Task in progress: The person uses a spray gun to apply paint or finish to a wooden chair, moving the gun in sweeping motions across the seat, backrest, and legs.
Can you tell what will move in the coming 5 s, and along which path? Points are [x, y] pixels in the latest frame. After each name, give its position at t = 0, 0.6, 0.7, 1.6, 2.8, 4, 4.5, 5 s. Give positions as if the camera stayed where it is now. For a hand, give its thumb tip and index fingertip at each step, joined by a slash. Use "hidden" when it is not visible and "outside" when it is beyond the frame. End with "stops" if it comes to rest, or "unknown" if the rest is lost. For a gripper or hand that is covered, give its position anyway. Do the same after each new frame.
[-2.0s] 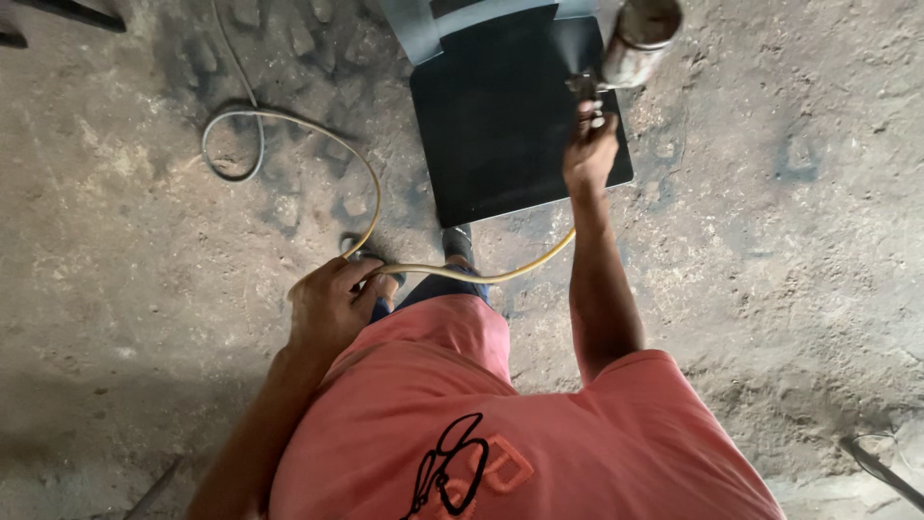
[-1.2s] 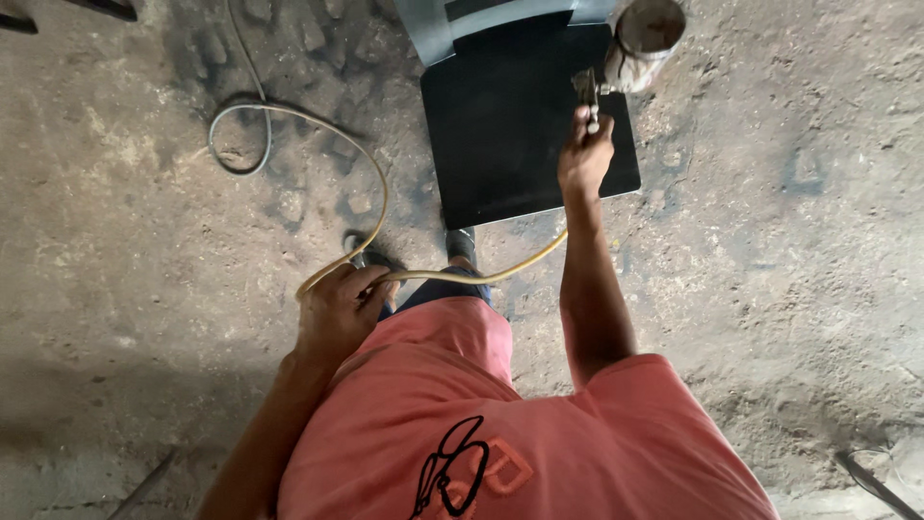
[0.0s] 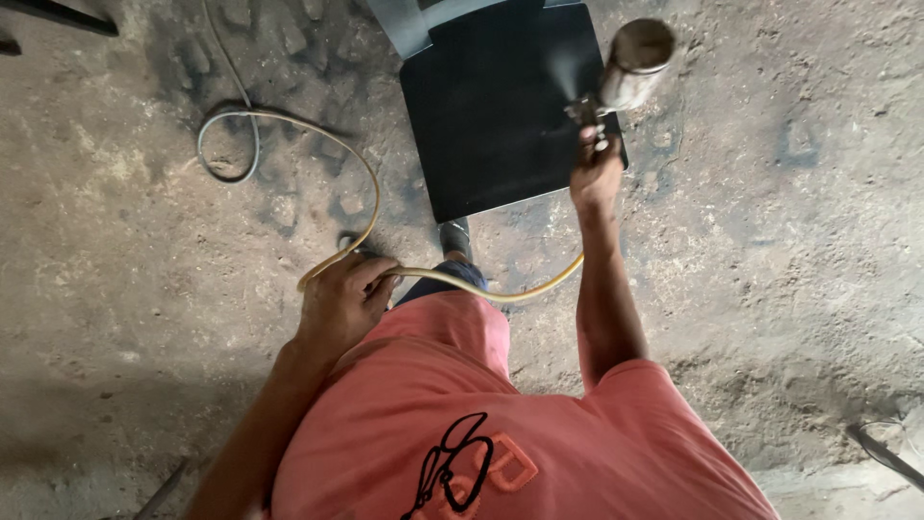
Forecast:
metal spray gun with paint cup: [618, 90] [638, 126] [633, 114] [565, 123] [573, 212] [355, 279] [357, 279] [331, 289]
long yellow air hose: [354, 251] [350, 260] [350, 263] [335, 276] [313, 319] [398, 263] [391, 254] [393, 253]
left hand: [396, 277]/[393, 261] [395, 285]/[392, 269] [394, 285]/[390, 270] [370, 301]/[361, 281] [363, 340]/[361, 316] [376, 288]/[379, 287] [370, 289]/[375, 289] [348, 297]/[346, 292]
right hand: [591, 134]/[598, 134] [598, 161]/[598, 171] [594, 156]/[591, 160] [536, 181]/[536, 181] [562, 254]/[553, 250] [413, 298]/[415, 266] [470, 193]/[489, 168] [473, 195]/[493, 167]

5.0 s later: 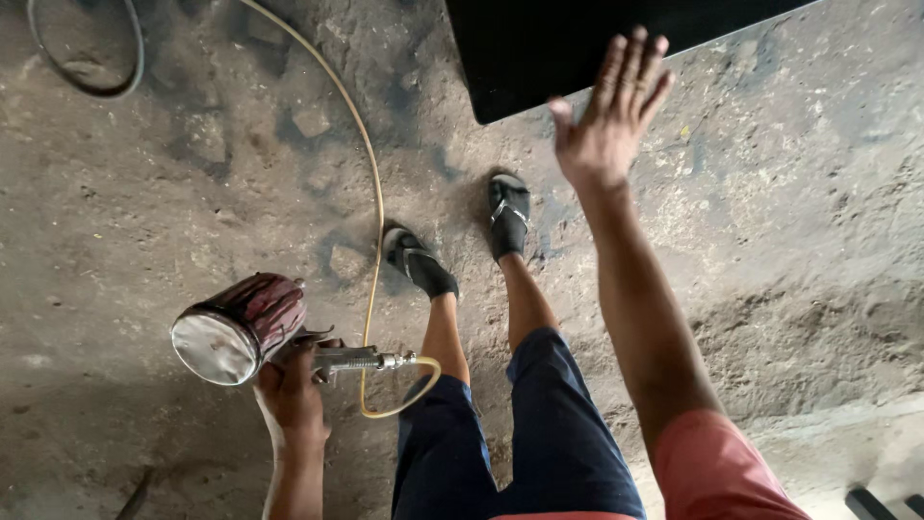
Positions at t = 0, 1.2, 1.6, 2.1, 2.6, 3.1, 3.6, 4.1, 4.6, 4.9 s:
metal spray gun with paint cup: [274, 335] [284, 346] [270, 347] [271, 345] [282, 342] [292, 336] [290, 491] outside hidden hidden
long yellow air hose: [378, 238] [370, 238] [374, 236] [365, 231] [377, 226] [377, 234] [352, 390] hidden outside outside
left hand: [309, 345]/[304, 331] [313, 353]/[305, 332] [305, 357]/[294, 337] [304, 354]/[288, 331] [316, 351]/[299, 326] [320, 347]/[315, 330] [321, 516]/[302, 470] outside outside outside
right hand: [531, 110]/[586, 47] [517, 161]/[538, 87] [430, 199]/[444, 124] [594, 54]/[652, 9] [433, 187]/[441, 102] [493, 183]/[508, 131] [467, 511]/[475, 488] outside unknown

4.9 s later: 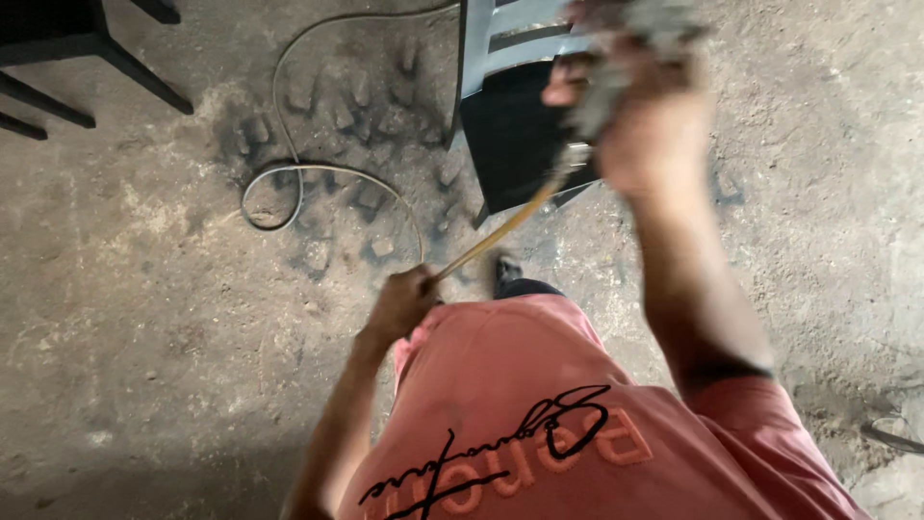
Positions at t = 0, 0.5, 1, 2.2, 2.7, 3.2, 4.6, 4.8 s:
metal spray gun with paint cup: [635, 36] [721, 16] outside [592, 69] [547, 109] [519, 131] outside [585, 52]
long yellow air hose: [430, 274] [344, 282] [356, 318] [487, 245] [482, 244] [476, 206] [475, 268] [471, 265]
left hand: [434, 285]/[432, 289] [387, 296]/[382, 290] [432, 261]/[421, 266] [573, 204]/[563, 197] [567, 200]/[556, 207] [576, 174]/[572, 145] [560, 214]/[548, 206] [557, 216]/[549, 215]
right hand: [626, 28]/[609, 1] [662, 88]/[665, 72] [560, 84]/[558, 54] [606, 111]/[609, 87] [574, 143]/[578, 126] [564, 178]/[549, 165] [627, 55]/[616, 11] [598, 98]/[600, 66]

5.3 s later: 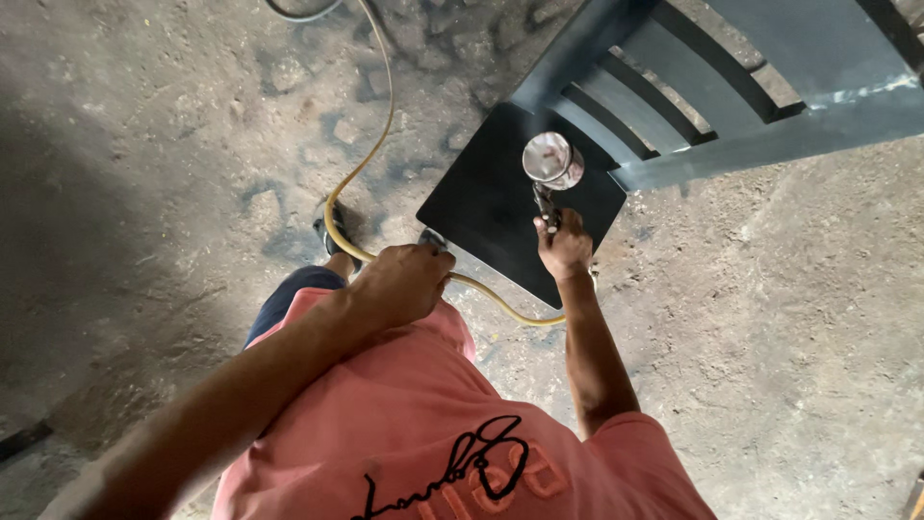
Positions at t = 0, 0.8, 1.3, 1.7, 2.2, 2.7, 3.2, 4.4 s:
metal spray gun with paint cup: [549, 173] [786, 193] [638, 189] [555, 187] [595, 172] [783, 202] [600, 188] [712, 197]
long yellow air hose: [339, 238] [325, 241] [332, 245] [343, 240] [328, 243] [331, 244] [338, 246] [331, 257]
left hand: [444, 280]/[441, 275] [439, 268]/[441, 256] [447, 273]/[445, 266] [450, 280]/[445, 273] [438, 266]/[436, 257] [437, 265]/[436, 256] [443, 276]/[442, 264] [440, 278]/[439, 265]
right hand: [538, 219]/[559, 217] [695, 247]/[731, 199] [605, 228]/[644, 197] [540, 228]/[565, 226] [571, 222]/[597, 209] [683, 248]/[714, 193] [574, 229]/[607, 202] [654, 251]/[680, 204]

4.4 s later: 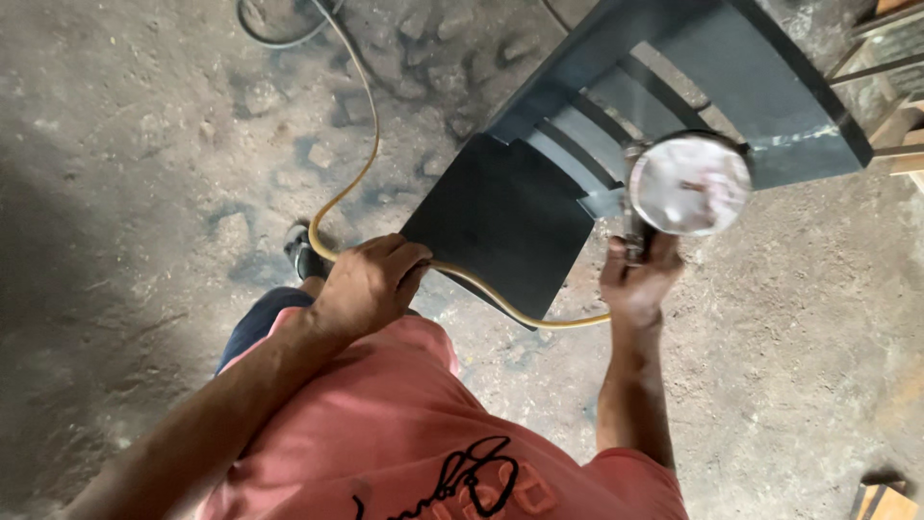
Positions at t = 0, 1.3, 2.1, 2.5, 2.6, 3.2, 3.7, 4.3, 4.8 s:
metal spray gun with paint cup: [673, 191] [493, 176] [764, 196] [552, 224] [536, 224] [781, 260] [722, 381] [460, 229] [394, 169]
long yellow air hose: [321, 248] [307, 248] [324, 183] [397, 211] [396, 218] [378, 211] [389, 170] [449, 173] [425, 210]
left hand: [426, 269]/[425, 257] [407, 274]/[406, 266] [385, 242]/[384, 232] [504, 312]/[546, 299] [504, 317]/[548, 308] [387, 233]/[399, 212] [385, 172]/[399, 158] [438, 261]/[420, 260] [395, 186]/[397, 183]
right hand: [624, 241]/[645, 200] [489, 223]/[513, 221] [646, 256]/[668, 235] [517, 308]/[532, 281] [498, 309]/[509, 285] [744, 297]/[737, 267] [697, 405]/[696, 347] [422, 267]/[454, 255] [469, 267]/[497, 268]

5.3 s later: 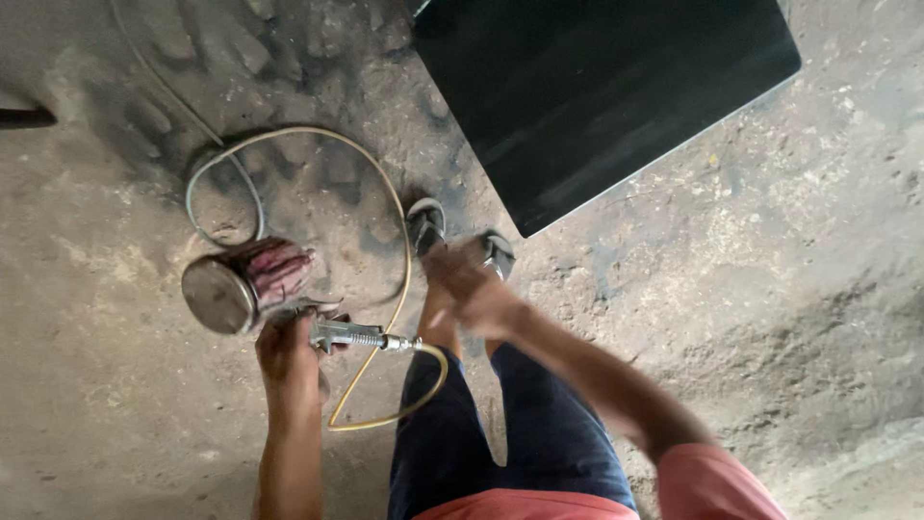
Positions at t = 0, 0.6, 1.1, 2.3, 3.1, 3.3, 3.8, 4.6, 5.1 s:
metal spray gun with paint cup: [277, 296] [272, 299] [280, 304] outside hidden hidden hidden hidden hidden
long yellow air hose: [404, 231] [395, 236] [385, 240] outside hidden hidden outside outside outside
left hand: [308, 313]/[312, 305] [306, 309]/[294, 288] [305, 310]/[304, 299] outside unknown
right hand: [435, 308]/[424, 276] [429, 269]/[427, 223] [405, 288]/[403, 237] outside outside unknown

